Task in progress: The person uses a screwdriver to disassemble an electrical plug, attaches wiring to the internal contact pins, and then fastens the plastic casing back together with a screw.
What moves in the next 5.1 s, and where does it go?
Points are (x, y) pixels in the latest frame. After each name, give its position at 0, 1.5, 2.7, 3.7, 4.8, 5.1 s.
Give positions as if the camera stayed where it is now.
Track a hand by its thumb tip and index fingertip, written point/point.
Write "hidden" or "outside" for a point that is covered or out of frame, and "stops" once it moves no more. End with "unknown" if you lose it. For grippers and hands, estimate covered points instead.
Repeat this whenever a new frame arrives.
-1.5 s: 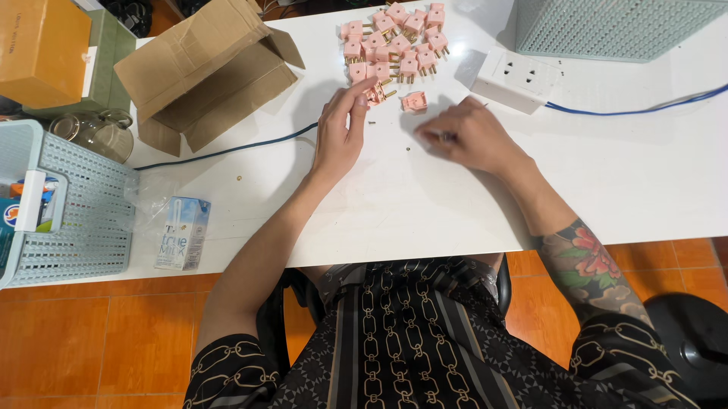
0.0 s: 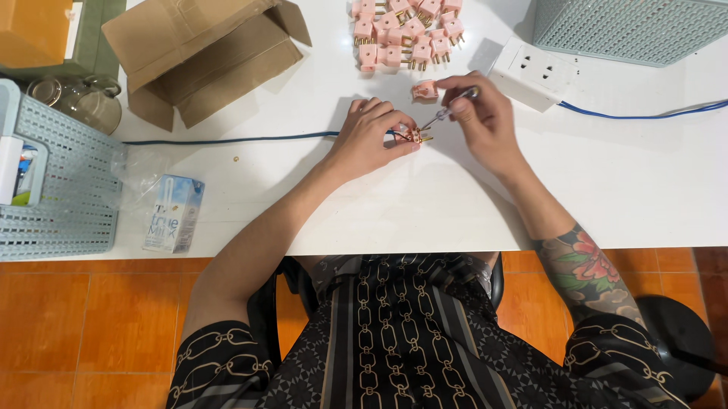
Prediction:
clear-handled tester screwdriver: (448, 110) (436, 113) (435, 114) (436, 113) (435, 116) (468, 97)
left hand: (418, 147)/(413, 132) (416, 147)/(410, 129) (418, 142)/(413, 126) (421, 140)/(413, 125) (420, 139)/(415, 123) (412, 126)/(411, 106)
right hand: (456, 102)/(440, 86) (418, 111)/(417, 86) (443, 99)/(437, 75) (448, 102)/(434, 78) (444, 105)/(431, 78) (494, 82)/(489, 51)

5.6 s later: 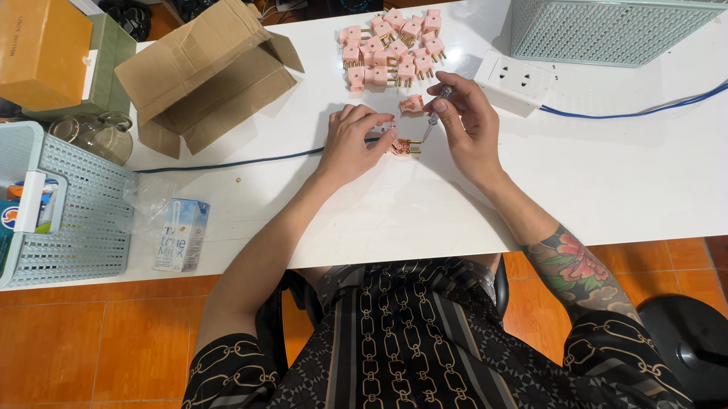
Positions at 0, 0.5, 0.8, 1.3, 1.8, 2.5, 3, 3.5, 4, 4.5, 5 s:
clear-handled tester screwdriver: (436, 114) (420, 121) (420, 121) (418, 123) (409, 122) stops
left hand: (392, 132)/(392, 122) (406, 158)/(397, 138) stops
right hand: (438, 102)/(439, 78) (423, 114)/(428, 97) (423, 114)/(429, 97) (422, 116)/(426, 99) (413, 110)/(405, 95) (398, 112)/(384, 93) (403, 106)/(394, 94) (405, 111)/(394, 88) (408, 110)/(393, 90) (407, 110)/(394, 88) (407, 112)/(394, 100)

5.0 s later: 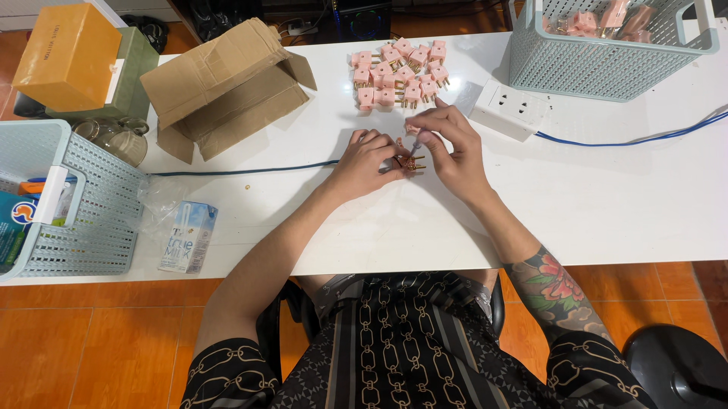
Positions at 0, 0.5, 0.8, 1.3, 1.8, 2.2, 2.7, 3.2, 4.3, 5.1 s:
clear-handled tester screwdriver: (416, 142) (414, 142) (418, 140) (418, 138) (439, 133) (429, 134) (434, 139) (441, 139) (452, 130) (449, 126)
pink plug base with brass pins: (408, 164) (408, 163) (408, 163) (407, 164) (404, 162) (402, 158) (402, 147) (406, 146) stops
blue cable with stripped ends: (267, 169) (268, 171) (269, 169) (270, 169) (268, 164) (266, 156) (272, 138) (278, 129) (300, 117) (300, 117)
small pink pin retainer bar: (399, 142) (399, 142) (399, 142) (399, 142) (399, 142) (399, 142) (399, 142) (399, 142) (400, 139) (419, 138)
left hand: (411, 175)/(406, 155) (410, 174)/(406, 156) (411, 174)/(405, 156) (411, 176)/(396, 148) (409, 175)/(399, 141) (409, 174)/(401, 142) (392, 152)/(399, 140) (358, 128)/(369, 123) (408, 137)/(393, 126) (410, 136)/(417, 130)
right hand: (419, 131)/(408, 119) (418, 134)/(407, 117) (422, 130)/(408, 110) (424, 129)/(416, 101) (413, 160)/(420, 152) (408, 157)/(409, 150) (409, 168)/(410, 148) (412, 166)/(414, 144) (427, 149)/(425, 134) (416, 142)/(421, 122)

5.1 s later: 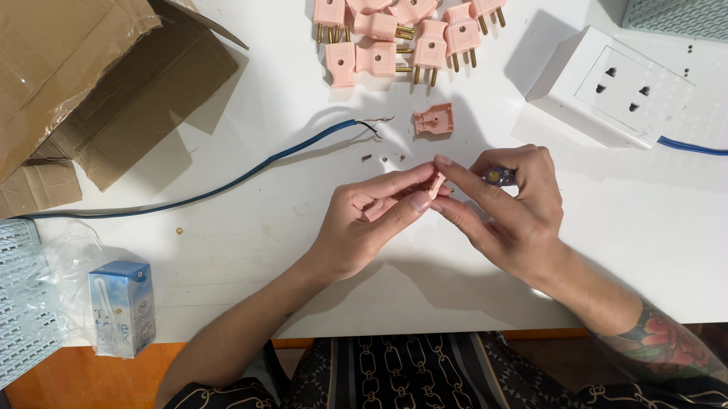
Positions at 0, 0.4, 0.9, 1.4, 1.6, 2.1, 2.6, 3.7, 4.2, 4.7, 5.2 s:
clear-handled tester screwdriver: (496, 177) (499, 166) (472, 169) (495, 156) (499, 158) (509, 189) (493, 158) (517, 155) (493, 202) (482, 202) (479, 205)
pink plug base with brass pins: (423, 193) (423, 193) (418, 187) (420, 186) (420, 186) (420, 186) (408, 187) stops
short metal screw: (402, 157) (402, 157) (402, 157) (414, 170) (419, 175) (434, 191) hidden (420, 187) (422, 186) hidden hidden
left hand: (423, 203)/(435, 168) (427, 210)/(412, 143) (414, 196)/(418, 157) (398, 146)/(414, 150) (382, 139)/(416, 147) (429, 183)/(396, 179) (431, 207)/(416, 173) (424, 195)/(408, 166) (426, 194)/(413, 173) stops
right hand: (432, 193)/(444, 162) (449, 196)/(445, 163) (431, 206)/(430, 170) (448, 184)/(445, 160) (448, 185)/(448, 163) (441, 193)/(444, 184) (446, 186)/(444, 172) (514, 177)/(468, 159) (504, 221)/(512, 192) (481, 221)/(497, 190) (482, 224)/(490, 195)

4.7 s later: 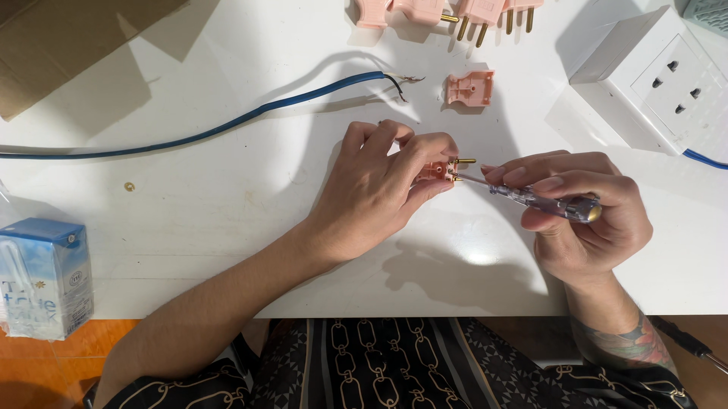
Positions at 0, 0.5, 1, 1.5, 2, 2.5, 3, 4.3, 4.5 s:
clear-handled tester screwdriver: (532, 199) (530, 202) (519, 201) (519, 201) (596, 186) (553, 99) (590, 123) (545, 167) (531, 156)
pink plug base with brass pins: (440, 170) (441, 170) (440, 170) (442, 171) (444, 173) (451, 178) (451, 178) (458, 180) (444, 180)
pink plug cover half: (470, 89) (470, 89) (470, 89) (470, 89) (470, 89) (479, 86) (516, 204) (457, 174) (447, 173)
left hand: (450, 177)/(445, 155) (449, 176)/(444, 157) (451, 177)/(446, 153) (451, 178)/(447, 156) (453, 184)/(448, 153) (419, 141)/(437, 110) (403, 134)/(432, 107) (447, 179)/(459, 161) (403, 134)/(414, 104)
right hand: (533, 221)/(550, 186) (535, 225)/(543, 192) (503, 236)/(535, 206) (544, 240)/(536, 200) (628, 196)/(691, 208) (504, 95)/(510, 74) (513, 163)/(526, 116) (460, 189)/(481, 145) (463, 192)/(471, 152)

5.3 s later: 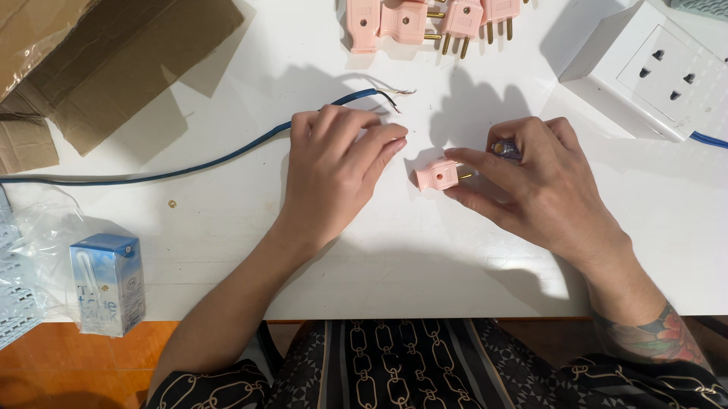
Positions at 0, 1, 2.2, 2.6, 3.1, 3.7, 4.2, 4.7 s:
clear-handled tester screwdriver: (506, 149) (520, 148) (528, 137) (425, 120) (436, 153) (503, 152) (508, 142) (513, 144)
pink plug base with brass pins: (435, 180) (451, 174) (406, 139) (332, 82) (371, 111) (420, 157) (417, 151) (420, 149)
pink plug cover half: (438, 175) (445, 169) (401, 133) (340, 82) (383, 109) (429, 153) (426, 148) (427, 147)
long metal casing screw: (383, 133) (383, 133) hidden hidden hidden hidden (423, 160) (427, 159)
left hand: (402, 133)/(396, 138) (437, 167)/(433, 170) (392, 170)/(400, 141) (326, 103)/(326, 73) (356, 126)/(377, 96) (409, 173)/(433, 159) (405, 170)/(425, 145) (409, 171)/(427, 143)
right hand: (454, 189)/(455, 149) (460, 187)/(466, 142) (459, 172)/(467, 129) (375, 142)/(387, 129) (388, 171)/(395, 160) (433, 165)/(435, 151) (433, 164)/(442, 147) (440, 158)/(445, 143)

